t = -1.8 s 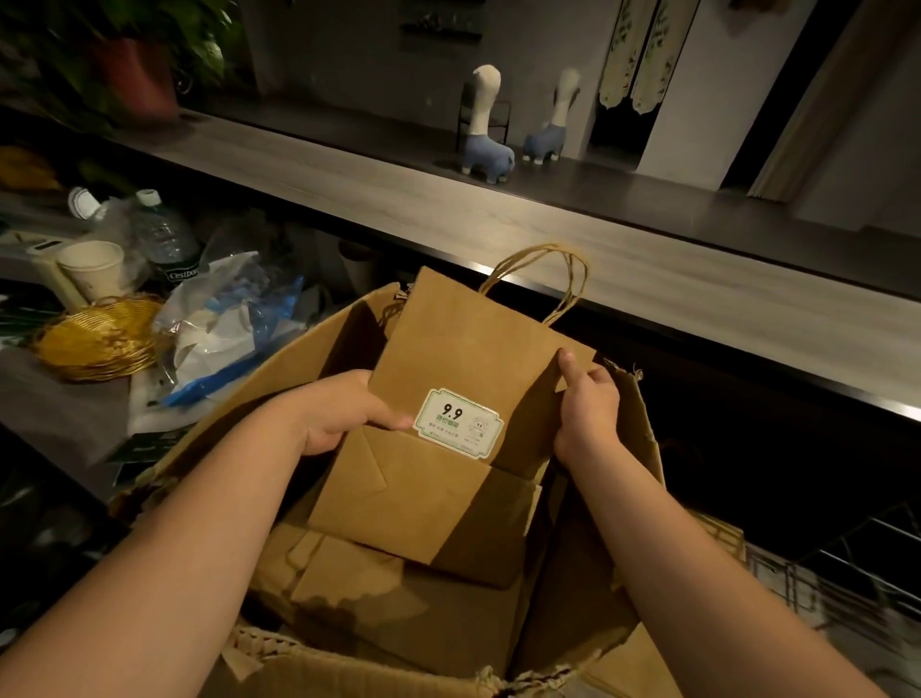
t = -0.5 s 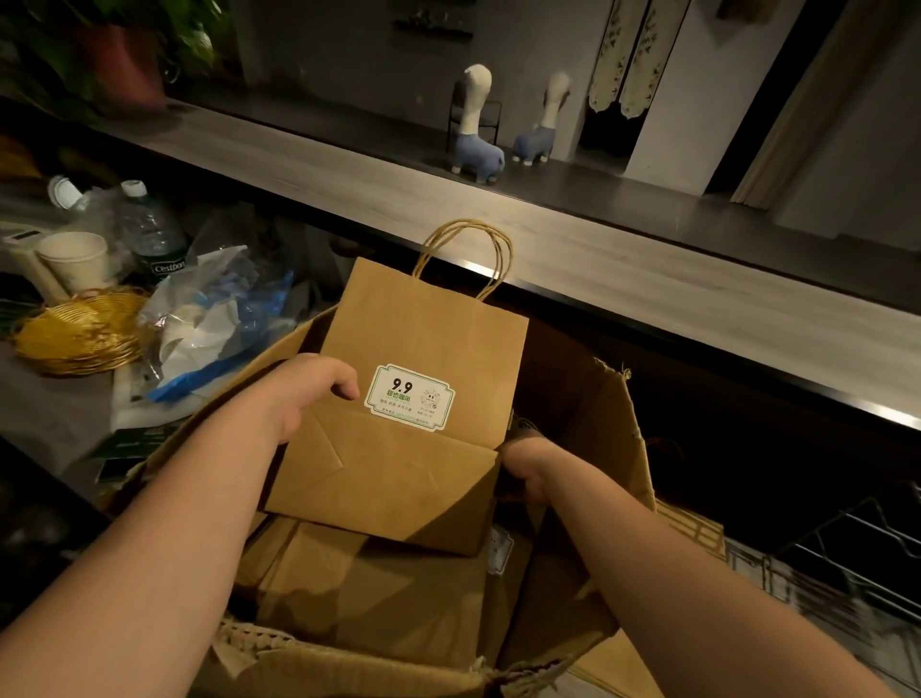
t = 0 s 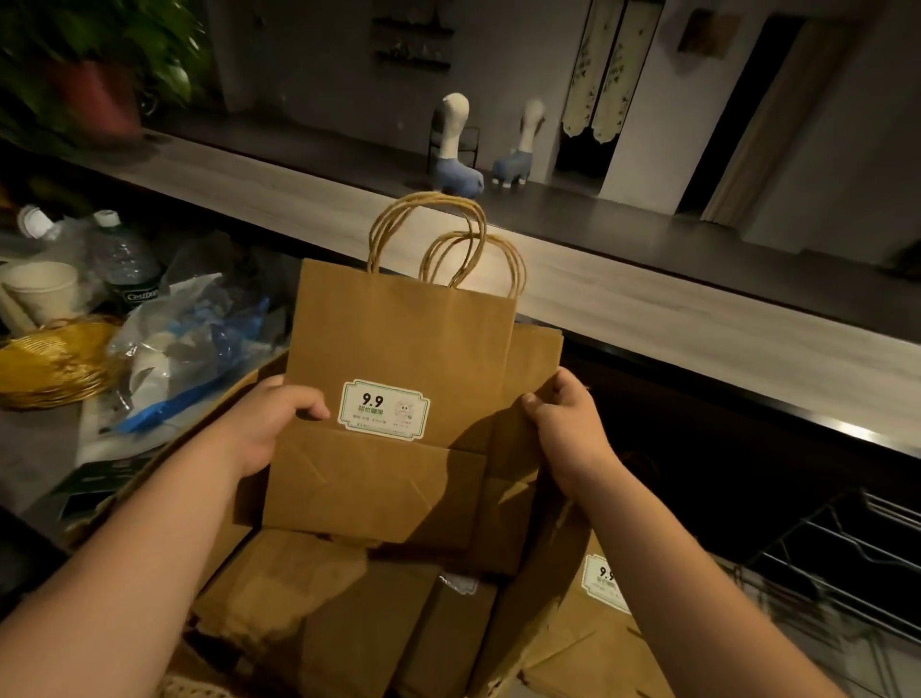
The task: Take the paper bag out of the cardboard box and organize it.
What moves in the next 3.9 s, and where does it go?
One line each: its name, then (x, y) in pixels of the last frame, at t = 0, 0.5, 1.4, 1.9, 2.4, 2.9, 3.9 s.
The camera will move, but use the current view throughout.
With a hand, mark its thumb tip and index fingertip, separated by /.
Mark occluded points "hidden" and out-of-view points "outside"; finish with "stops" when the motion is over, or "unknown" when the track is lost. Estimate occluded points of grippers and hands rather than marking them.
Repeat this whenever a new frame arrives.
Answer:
wide brown paper bags with label: (391, 403) (353, 367) (332, 376) hidden hidden hidden hidden
wide brown paper bags with label: (518, 439) (583, 326) (433, 420) (412, 418) (405, 419) (535, 285) (791, 552)
left hand: (326, 416)/(335, 398) (306, 378)/(294, 362) (327, 371)/(371, 390) (360, 438)/(358, 410) (361, 448)/(358, 413) (434, 295)/(438, 248) (674, 501)/(665, 469)
right hand: (527, 393)/(522, 372) (650, 327)/(655, 300) (531, 355)/(536, 347) (509, 384)/(515, 358) (474, 447)/(468, 419) (603, 333)/(608, 303) (827, 585)/(819, 564)

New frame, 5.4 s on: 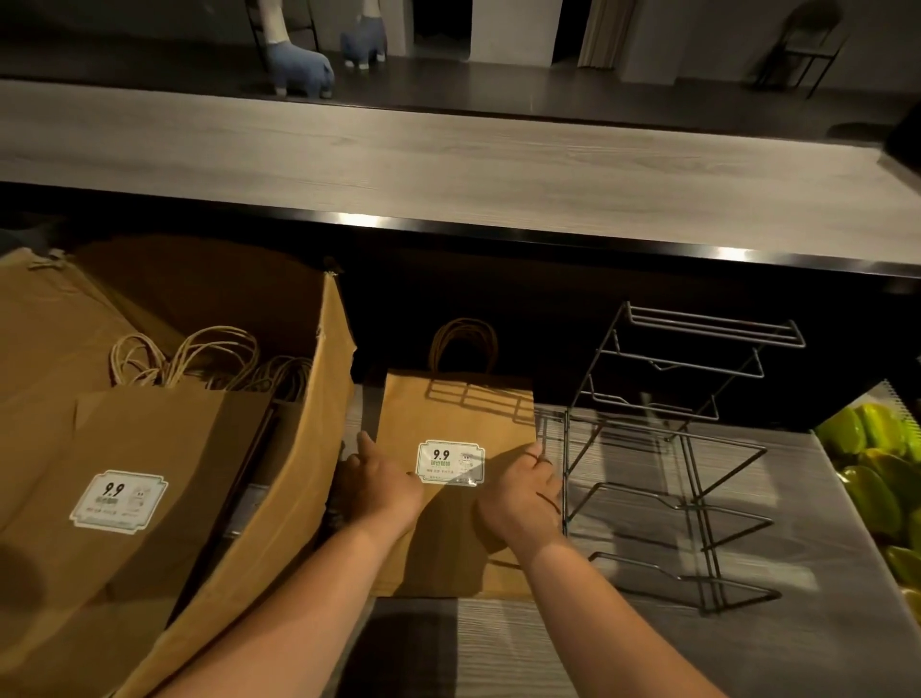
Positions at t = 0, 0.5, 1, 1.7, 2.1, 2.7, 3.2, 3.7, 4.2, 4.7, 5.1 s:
wide brown paper bags with label: (453, 475) (376, 448) stops
wide brown paper bags with label: (115, 518) (115, 518) (115, 518) (115, 518) (106, 535) (99, 527) (79, 468) (33, 409) outside (4, 384) outside
left hand: (408, 475)/(358, 431) (450, 387)/(431, 352) (247, 212)/(292, 243) (52, 398)/(51, 427) (76, 475)/(62, 466) (80, 461)/(45, 456) (42, 418)/(45, 392) outside outside/(6, 354) outside outside
right hand: (503, 486)/(548, 445) (468, 378)/(483, 345) (299, 218)/(289, 234) (132, 385)/(160, 387) (200, 434)/(258, 364) (189, 396)/(238, 363) (173, 335)/(192, 315) (120, 332)/(138, 309) (127, 314)/(143, 289) (232, 357)/(275, 344) (250, 448)/(278, 446)

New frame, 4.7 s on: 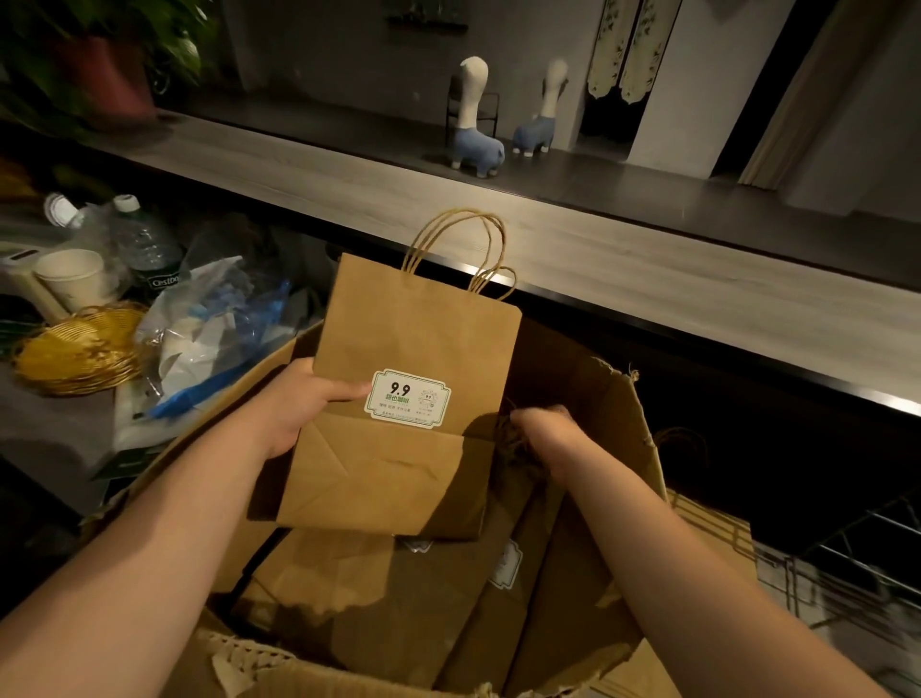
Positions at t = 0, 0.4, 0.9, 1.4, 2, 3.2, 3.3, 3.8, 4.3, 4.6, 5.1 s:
wide brown paper bags with label: (403, 399) (391, 390) (372, 378) (369, 389) (345, 374) hidden hidden hidden hidden hidden hidden
wide brown paper bag with label: (396, 590) (407, 574) (416, 549) (431, 540) (484, 446) (456, 421) (463, 429) (532, 361) outside outside outside
left hand: (378, 387)/(377, 373) (366, 378)/(363, 359) (345, 370)/(338, 352) (346, 371)/(335, 353) (325, 362)/(323, 347) (397, 464)/(401, 421) (406, 473)/(407, 434) (449, 388)/(441, 340) (649, 312)/(631, 251) (755, 447)/(782, 395) (733, 541)/(712, 483)
right hand: (510, 412)/(531, 408) (499, 494)/(510, 499) (512, 476)/(515, 477) (496, 431)/(507, 409) (563, 356)/(570, 344) (535, 372)/(553, 336) (529, 413)/(540, 364) (590, 355)/(599, 320) (908, 299)/outside outside outside

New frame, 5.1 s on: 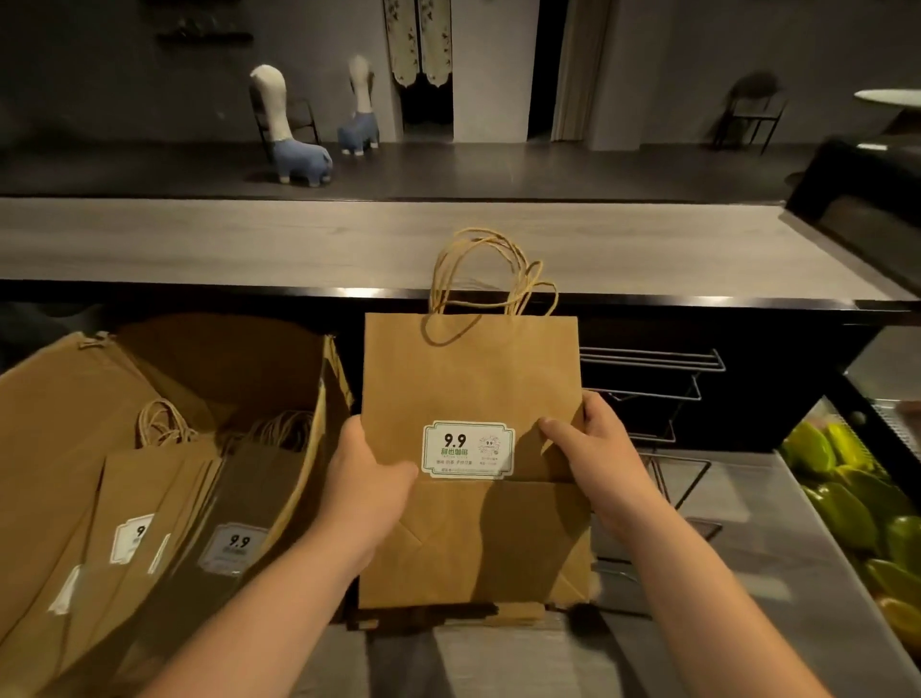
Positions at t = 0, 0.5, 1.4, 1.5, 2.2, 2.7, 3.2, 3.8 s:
wide brown paper bag with label: (472, 458) (447, 489) (448, 504) (430, 479) stops
narrow brown paper bags with label: (230, 554) (230, 554) (230, 554) (230, 554) (230, 554) (230, 554) (230, 554) (216, 583)
left hand: (414, 454)/(393, 413) (409, 472)/(363, 448) (412, 494)/(381, 450) (423, 449)/(405, 415) (272, 282)/(267, 266) (105, 373)/(125, 372) (169, 498)/(175, 498) (185, 520)/(188, 477)
right hand: (540, 411)/(546, 395) (498, 443)/(509, 432) (475, 478)/(514, 437) (459, 447)/(480, 409) (302, 271)/(298, 257) (121, 358)/(124, 345) (177, 439)/(180, 417) (246, 454)/(256, 433)

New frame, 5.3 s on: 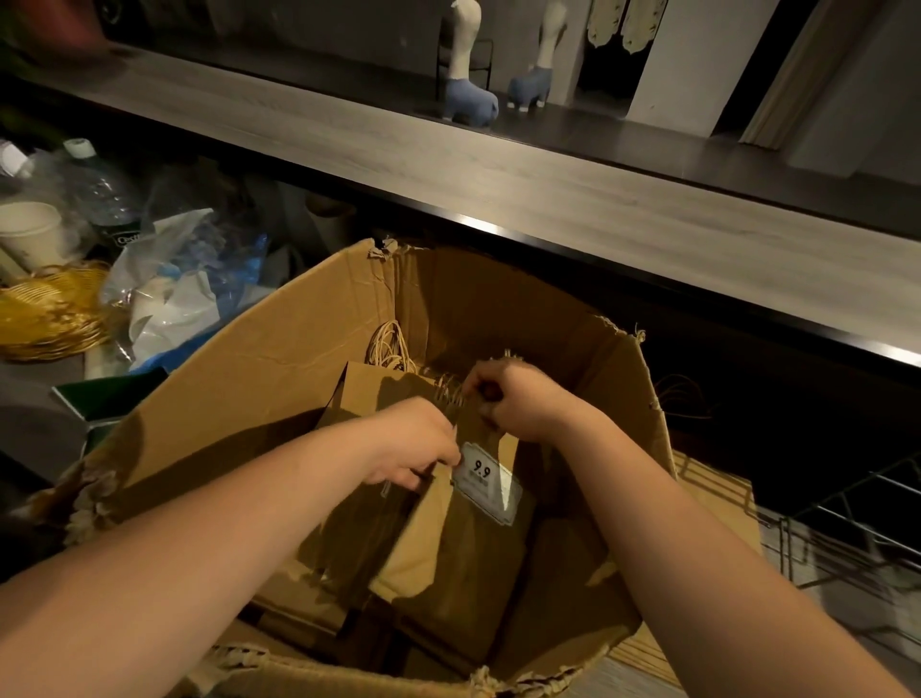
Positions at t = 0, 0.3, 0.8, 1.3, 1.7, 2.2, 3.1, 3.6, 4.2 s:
narrow brown paper bags with label: (460, 518) (397, 450) (418, 400) (457, 431) (462, 428) (456, 407) (391, 355) (386, 361) (377, 375)
narrow brown paper bags with label: hidden hidden hidden hidden hidden hidden (380, 521) (380, 521) (411, 525)
left hand: (458, 458)/(462, 452) (412, 411)/(414, 401) (398, 404)/(422, 350) (395, 385)/(404, 381) (377, 402)/(381, 384) (460, 389)/(465, 374) (398, 334)/(398, 329) (401, 342)/(389, 333) (388, 350)/(376, 340)
right hand: (484, 401)/(461, 386) (480, 365)/(507, 339) (481, 353)/(476, 331) (490, 360)/(497, 341) (484, 351)/(475, 334) (488, 331)/(481, 314) (452, 458)/(457, 466) (477, 507)/(484, 524) (474, 465)/(536, 402)

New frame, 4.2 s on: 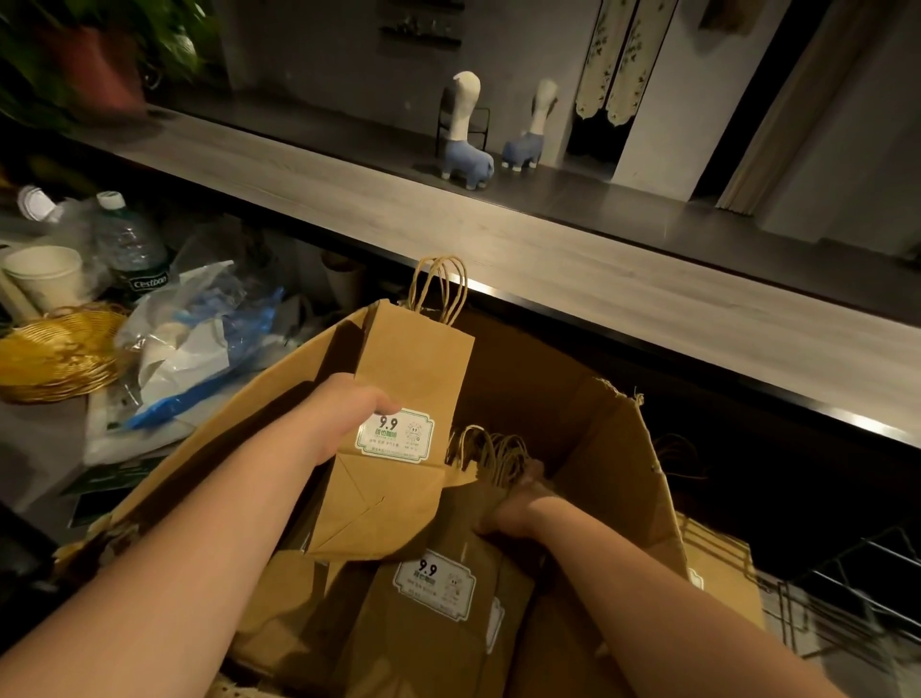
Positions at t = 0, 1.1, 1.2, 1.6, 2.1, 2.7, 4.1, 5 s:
narrow brown paper bags with label: (391, 432) (339, 345) (336, 340) (357, 359) (389, 407) hidden hidden hidden
narrow brown paper bags with label: (432, 590) (475, 476) (482, 461) (481, 409) (505, 420) (492, 413) outside outside
left hand: (401, 406)/(388, 395) (326, 327)/(327, 329) (323, 317)/(325, 320) (373, 365)/(380, 360) (404, 452)/(414, 435) (426, 429)/(417, 403) (710, 369)/(676, 355) (772, 603)/(754, 576)
right hand: (478, 522)/(538, 458) (493, 402)/(497, 376) (499, 396)/(506, 370) (489, 380)/(511, 343) (509, 369)/(531, 342) (479, 395)/(483, 368) (765, 379)/(767, 343) (813, 641)/(819, 607)

